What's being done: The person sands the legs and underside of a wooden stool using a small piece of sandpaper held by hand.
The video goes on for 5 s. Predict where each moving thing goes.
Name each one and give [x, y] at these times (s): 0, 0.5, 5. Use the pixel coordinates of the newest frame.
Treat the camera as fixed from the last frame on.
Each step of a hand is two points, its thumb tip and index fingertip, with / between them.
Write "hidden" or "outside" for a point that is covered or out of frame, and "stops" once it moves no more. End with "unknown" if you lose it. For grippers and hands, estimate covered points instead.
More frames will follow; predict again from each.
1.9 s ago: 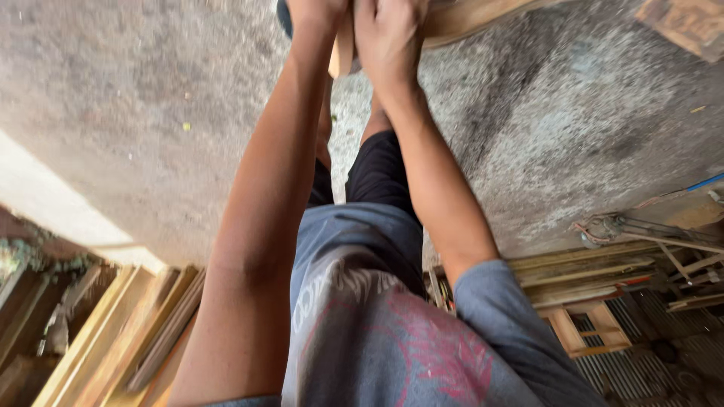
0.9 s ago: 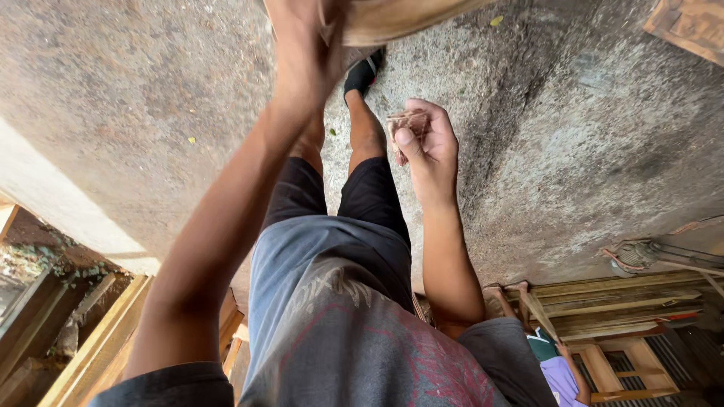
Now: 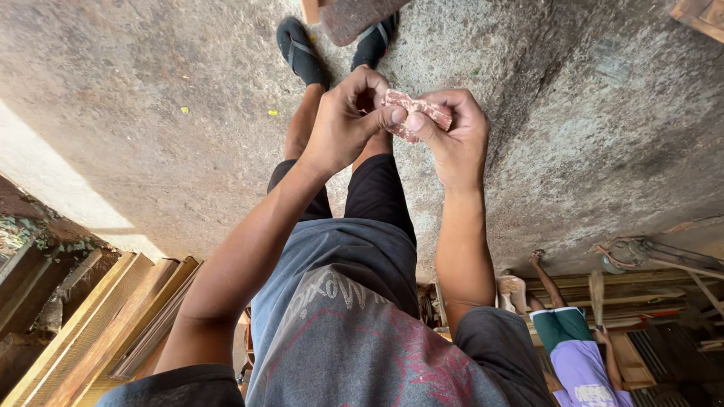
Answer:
small reddish piece of sandpaper: [414, 114] [396, 125] hidden
left hand: [401, 115]/[391, 101] [375, 117]/[372, 111] unknown
right hand: [414, 115]/[430, 100] [402, 135]/[394, 102] outside

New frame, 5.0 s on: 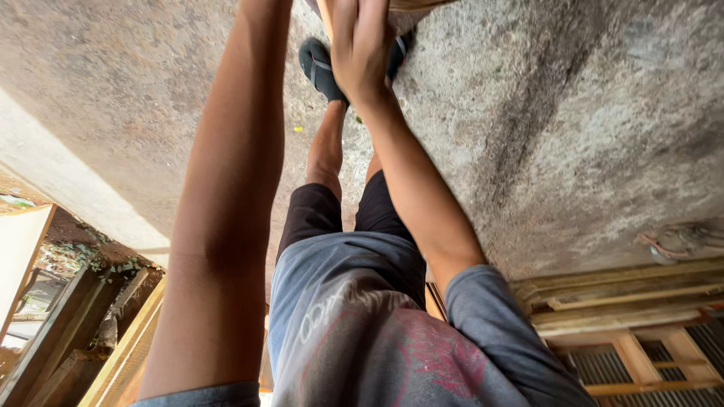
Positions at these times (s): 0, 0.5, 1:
right hand: [346, 5]/outside [357, 43]/[363, 22] [496, 132]/[494, 133]

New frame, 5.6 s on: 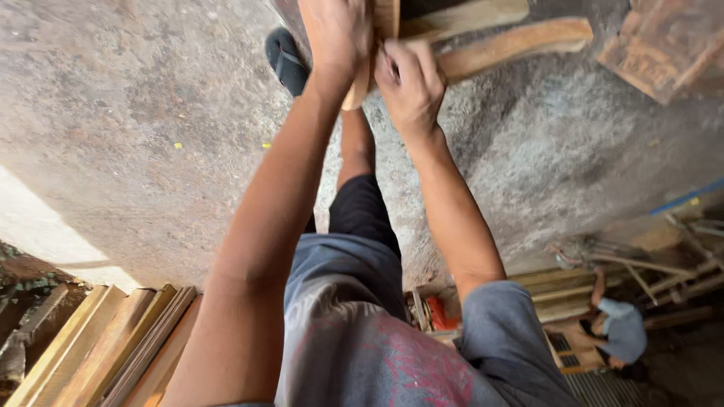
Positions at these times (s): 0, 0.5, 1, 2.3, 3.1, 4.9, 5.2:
small reddish piece of sandpaper: [386, 59] [396, 71] [414, 72] [397, 19] [408, 52] [375, 82] [471, 179]
right hand: [390, 45]/[395, 38] [397, 61]/[403, 55] [402, 68]/[410, 79] [387, 0]/[402, 16] [393, 40]/[403, 53] [370, 90]/[379, 88] [467, 177]/[470, 179]

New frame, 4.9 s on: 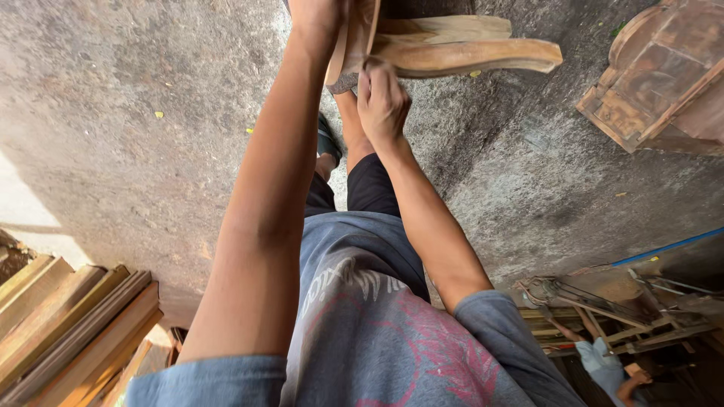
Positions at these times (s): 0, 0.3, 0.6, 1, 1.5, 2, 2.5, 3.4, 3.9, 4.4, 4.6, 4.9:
small reddish piece of sandpaper: [369, 63] [447, 180] [473, 252] [514, 236] [551, 252] [608, 270] [566, 192] [638, 46] outside outside outside outside
right hand: [363, 71]/[372, 70] [444, 178]/[446, 181] [464, 244]/[470, 245] [502, 227]/[518, 224] [549, 247]/[555, 246] [600, 273]/[594, 257] [595, 198]/[588, 173] [680, 96]/[608, 42] outside outside outside outside

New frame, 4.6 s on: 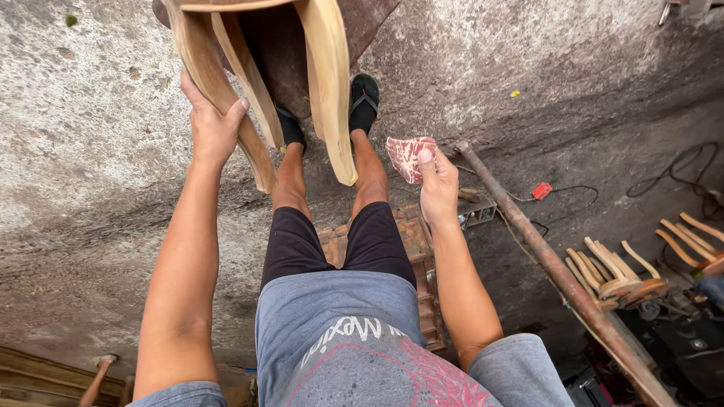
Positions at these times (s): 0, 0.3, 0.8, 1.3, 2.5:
small reddish piece of sandpaper: [409, 157] [404, 159] [364, 159] [356, 157] [387, 60]
left hand: [244, 105]/[180, 66] [275, 102]/[244, 73] [360, 154]/[364, 132] [350, 157]/[342, 147] [309, 19]/outside
right hand: [426, 152]/[413, 141] [429, 146]/[410, 137] [378, 147]/[378, 117] [372, 168]/[365, 151] [371, 83]/[371, 55]

